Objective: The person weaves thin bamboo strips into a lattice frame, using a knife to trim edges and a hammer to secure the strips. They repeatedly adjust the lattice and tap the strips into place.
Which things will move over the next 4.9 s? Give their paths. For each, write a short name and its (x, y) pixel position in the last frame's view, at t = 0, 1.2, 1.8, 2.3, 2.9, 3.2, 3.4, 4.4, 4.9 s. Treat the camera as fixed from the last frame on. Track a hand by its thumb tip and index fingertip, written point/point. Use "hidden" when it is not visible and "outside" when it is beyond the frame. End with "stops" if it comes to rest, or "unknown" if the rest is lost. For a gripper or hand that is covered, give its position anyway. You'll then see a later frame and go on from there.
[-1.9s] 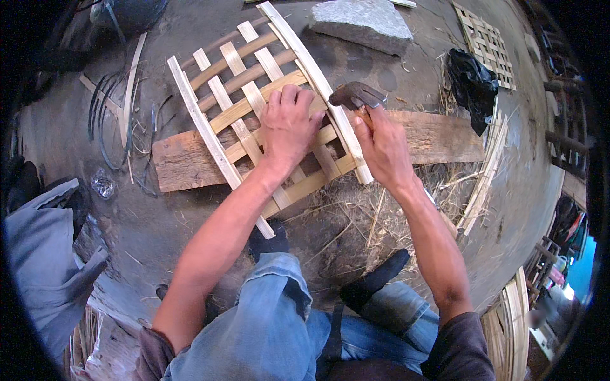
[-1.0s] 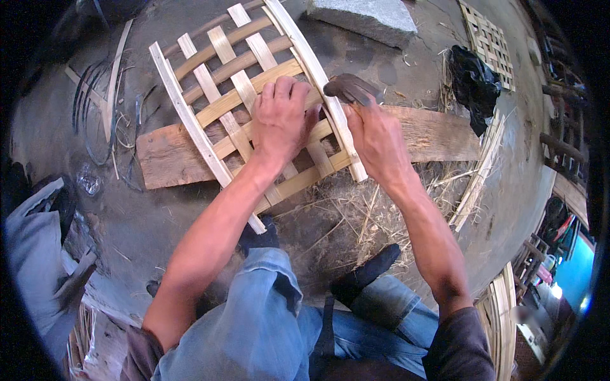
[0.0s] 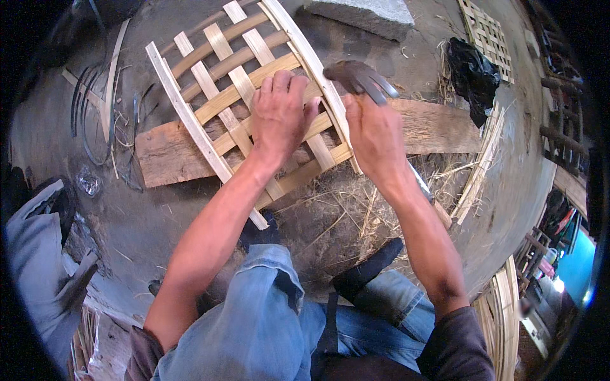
woven bamboo lattice frame: (254, 109) (276, 134) stops
claw hammer with orange and teal handle: (362, 90) (368, 125) (375, 90) (374, 84) (356, 88) (361, 84) (388, 86) (367, 96) (373, 91)
right hand: (342, 99)/(353, 104) (342, 126)/(356, 127) (361, 96)/(362, 92) (356, 90)/(358, 89) (351, 91)/(354, 95) (355, 90)/(360, 91) (368, 94)/(366, 96) (368, 100)/(368, 91) (369, 89)/(372, 84)

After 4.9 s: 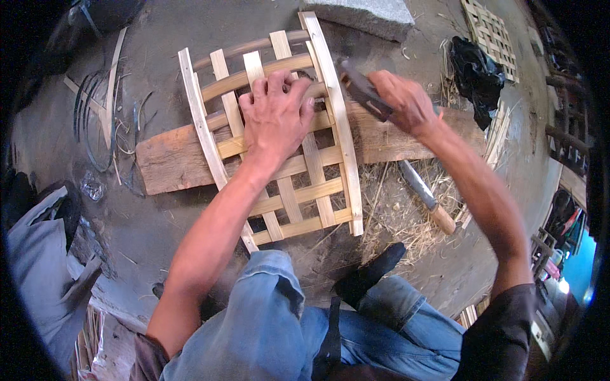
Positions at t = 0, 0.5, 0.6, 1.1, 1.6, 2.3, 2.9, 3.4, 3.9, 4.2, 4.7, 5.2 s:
claw hammer with orange and teal handle: (374, 95) (353, 144) (352, 147) (346, 147) (384, 94) (439, 218) (398, 147) (373, 126) (374, 117) (368, 92) (386, 90) (391, 77)
right hand: (370, 94)/(373, 88) (367, 104)/(351, 114) (369, 108)/(351, 116) (360, 106)/(344, 116) (373, 103)/(380, 107) (432, 224)/(437, 209) (393, 159)/(399, 143) (374, 132)/(374, 115) (373, 113)/(374, 97) (370, 104)/(367, 82) (375, 98)/(378, 108) (371, 54)/(376, 79)

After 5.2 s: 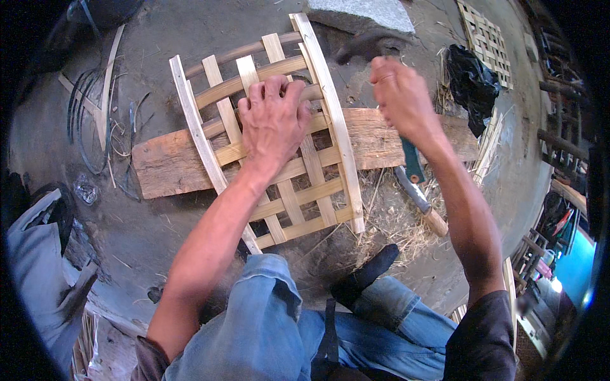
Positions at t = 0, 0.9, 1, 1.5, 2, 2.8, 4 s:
woven bamboo lattice frame: (269, 141) (268, 142) (269, 142) (269, 142) (268, 147) (166, 187) (286, 139)
claw hammer with orange and teal handle: (389, 86) (348, 94) (372, 92) (364, 88) (404, 139) (372, 163) (400, 173)
left hand: (303, 107)/(299, 87) (305, 106)/(300, 89) (303, 104)/(298, 88) (304, 103)/(299, 87) (304, 111)/(298, 90) (162, 181)/(140, 145) (316, 110)/(314, 90)
right hand: (370, 63)/(374, 86) (344, 101)/(349, 109) (356, 96)/(355, 108) (347, 94)/(350, 106) (403, 126)/(389, 137) (366, 166)/(360, 172) (421, 196)/(429, 186)

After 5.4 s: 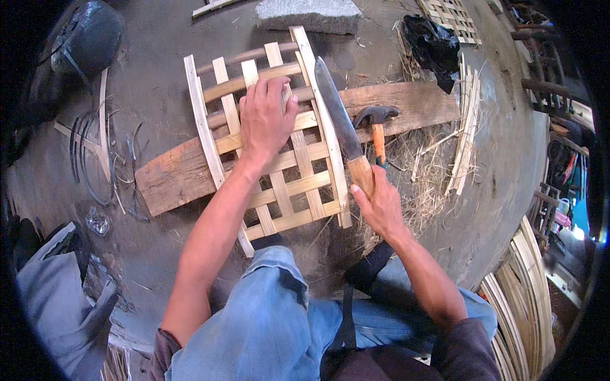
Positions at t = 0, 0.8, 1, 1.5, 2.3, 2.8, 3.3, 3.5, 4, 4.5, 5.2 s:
woven bamboo lattice frame: (269, 143) (268, 143) (267, 144) (267, 144) (267, 145) (269, 145) (268, 144) (267, 145) (268, 143) (267, 143) (281, 155)
claw hammer with orange and teal handle: (378, 141) (378, 141) (378, 141) (378, 141) (378, 141) (378, 141) (378, 141) (378, 141) (378, 141) (378, 141) (397, 131)
large knife with wooden handle: (347, 136) (332, 139) (331, 142) (331, 142) (336, 138) (345, 130) (335, 139) (334, 140) (382, 117) (425, 138) (424, 138)
left hand: (291, 98)/(285, 81) (288, 102)/(287, 85) (284, 100)/(284, 82) (276, 104)/(260, 78) (271, 102)/(255, 84) (276, 105)/(274, 84) (282, 111)/(277, 87) (281, 112)/(275, 92) (283, 112)/(276, 92) (281, 111)/(276, 84) (314, 139)/(316, 112)
right hand: (354, 188)/(370, 168) (330, 205)/(352, 192) (325, 207)/(349, 193) (328, 206)/(351, 192) (338, 194)/(359, 181) (356, 187)/(375, 171) (336, 199)/(356, 181) (336, 199)/(350, 180) (368, 170)/(382, 158) (403, 163)/(414, 150) (389, 143)/(396, 132)

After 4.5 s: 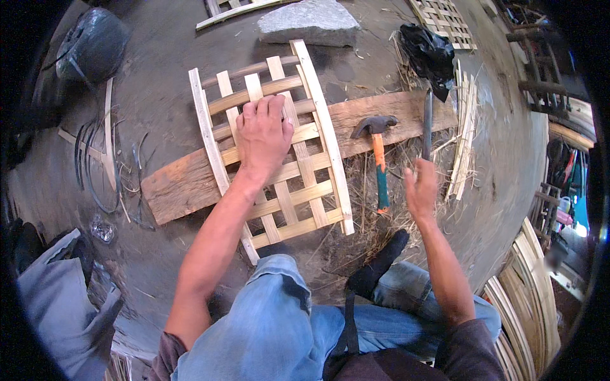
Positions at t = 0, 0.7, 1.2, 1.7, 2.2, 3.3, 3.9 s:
woven bamboo lattice frame: (273, 152) (287, 164) stops
claw hammer with orange and teal handle: (378, 155) (394, 139) (387, 97) (390, 116) (374, 132) (376, 128) (391, 102)
left hand: (286, 121)/(281, 95) (318, 148)/(320, 122) (327, 133)/(326, 96) (329, 135)/(333, 100) (330, 138)/(328, 98) stops
right hand: (405, 170)/(416, 157) (391, 150)/(397, 140) (388, 103)/(391, 91) (383, 120)/(392, 114) (375, 132)/(375, 124) (381, 120)/(376, 113) (386, 104)/(388, 91)

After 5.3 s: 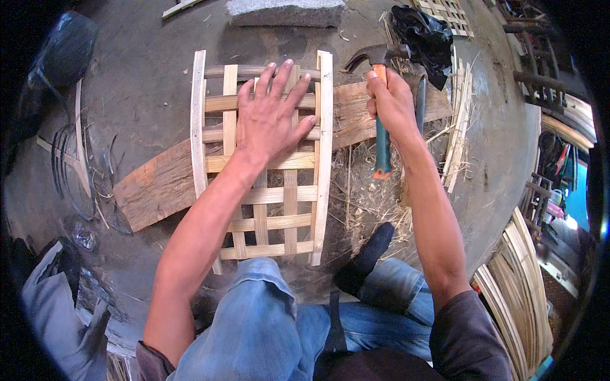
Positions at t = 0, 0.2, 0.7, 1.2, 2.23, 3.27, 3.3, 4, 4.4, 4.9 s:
claw hammer with orange and teal handle: (381, 100) (380, 99) (378, 83) (376, 76) (359, 88) (348, 82) (345, 82) (341, 74) (335, 63) (333, 67)
right hand: (370, 71)/(367, 80) (366, 62)/(358, 77) (351, 59)/(359, 76) (350, 69)/(356, 69) (336, 82)/(342, 81) (327, 86)/(345, 86) (327, 87)/(344, 87) (341, 58)/(333, 53) (388, 26)/outside outside

